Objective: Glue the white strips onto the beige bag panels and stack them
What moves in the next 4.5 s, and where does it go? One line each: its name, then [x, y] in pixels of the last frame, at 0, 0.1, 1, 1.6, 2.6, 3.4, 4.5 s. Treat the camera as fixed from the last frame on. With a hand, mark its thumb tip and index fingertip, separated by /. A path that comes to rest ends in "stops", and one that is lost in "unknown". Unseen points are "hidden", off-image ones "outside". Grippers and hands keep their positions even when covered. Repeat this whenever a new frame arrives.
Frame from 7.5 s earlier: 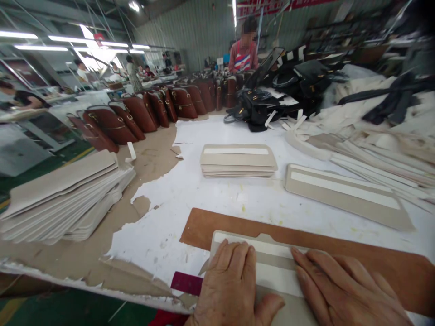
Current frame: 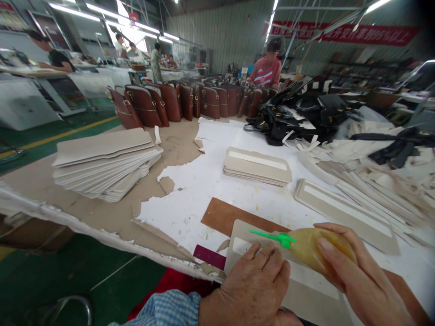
glue bottle with green nozzle: [316, 251] [312, 249] [289, 232] [283, 228] [276, 219] [292, 220] [298, 221]
right hand: [320, 243]/[315, 233] [314, 239]/[311, 228] [281, 229]/[289, 220] [273, 223]/[280, 219] [268, 215]/[272, 212] [285, 215]/[289, 214] [291, 215]/[295, 215]

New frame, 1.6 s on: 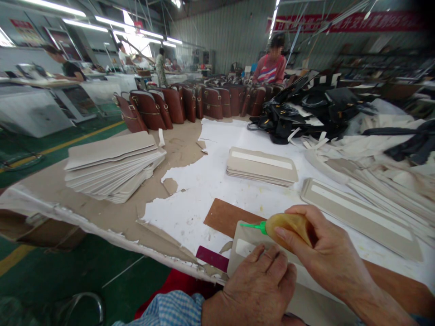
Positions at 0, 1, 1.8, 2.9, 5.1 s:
glue bottle with green nozzle: [288, 230] [280, 221] [298, 222] [304, 223] hidden
right hand: [277, 225]/[284, 220] [271, 216]/[276, 213] [290, 217]/[295, 215] [297, 217]/[302, 217] unknown

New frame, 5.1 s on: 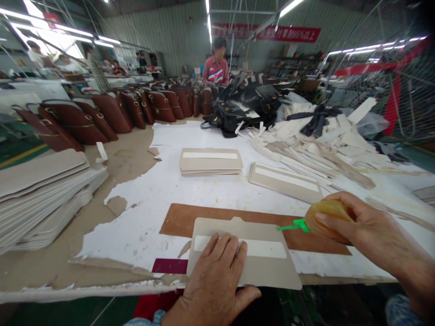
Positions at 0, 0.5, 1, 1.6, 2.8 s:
glue bottle with green nozzle: hidden hidden [303, 216] [268, 209] [271, 212]

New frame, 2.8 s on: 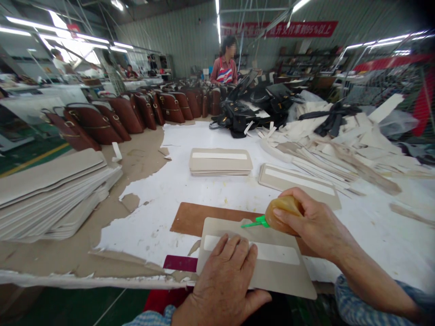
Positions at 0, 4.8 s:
glue bottle with green nozzle: [283, 215] outside
left hand: [276, 299]/[258, 250] [207, 241]/[219, 244]
right hand: [276, 210]/[280, 206] [285, 257]/[266, 246]

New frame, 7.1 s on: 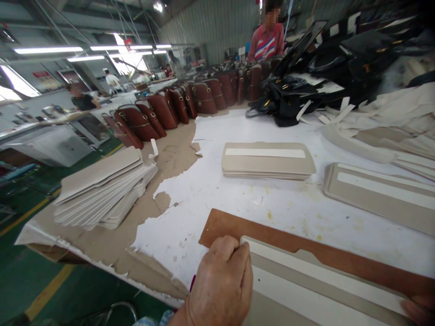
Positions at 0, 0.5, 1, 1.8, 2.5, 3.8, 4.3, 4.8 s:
beige bag panel: [313, 303] [313, 303] [313, 303] [313, 303] [313, 303] [320, 316] [293, 283] [426, 211]
narrow white strip: [319, 274] [315, 271] [309, 268] [304, 262] [307, 263] [318, 276] [306, 263] outside
left hand: [243, 255]/[251, 258] [242, 258]/[251, 253] [244, 254]/[250, 247] [241, 254]/[247, 244] [242, 252]/[244, 238] [246, 276]/[243, 252] unknown

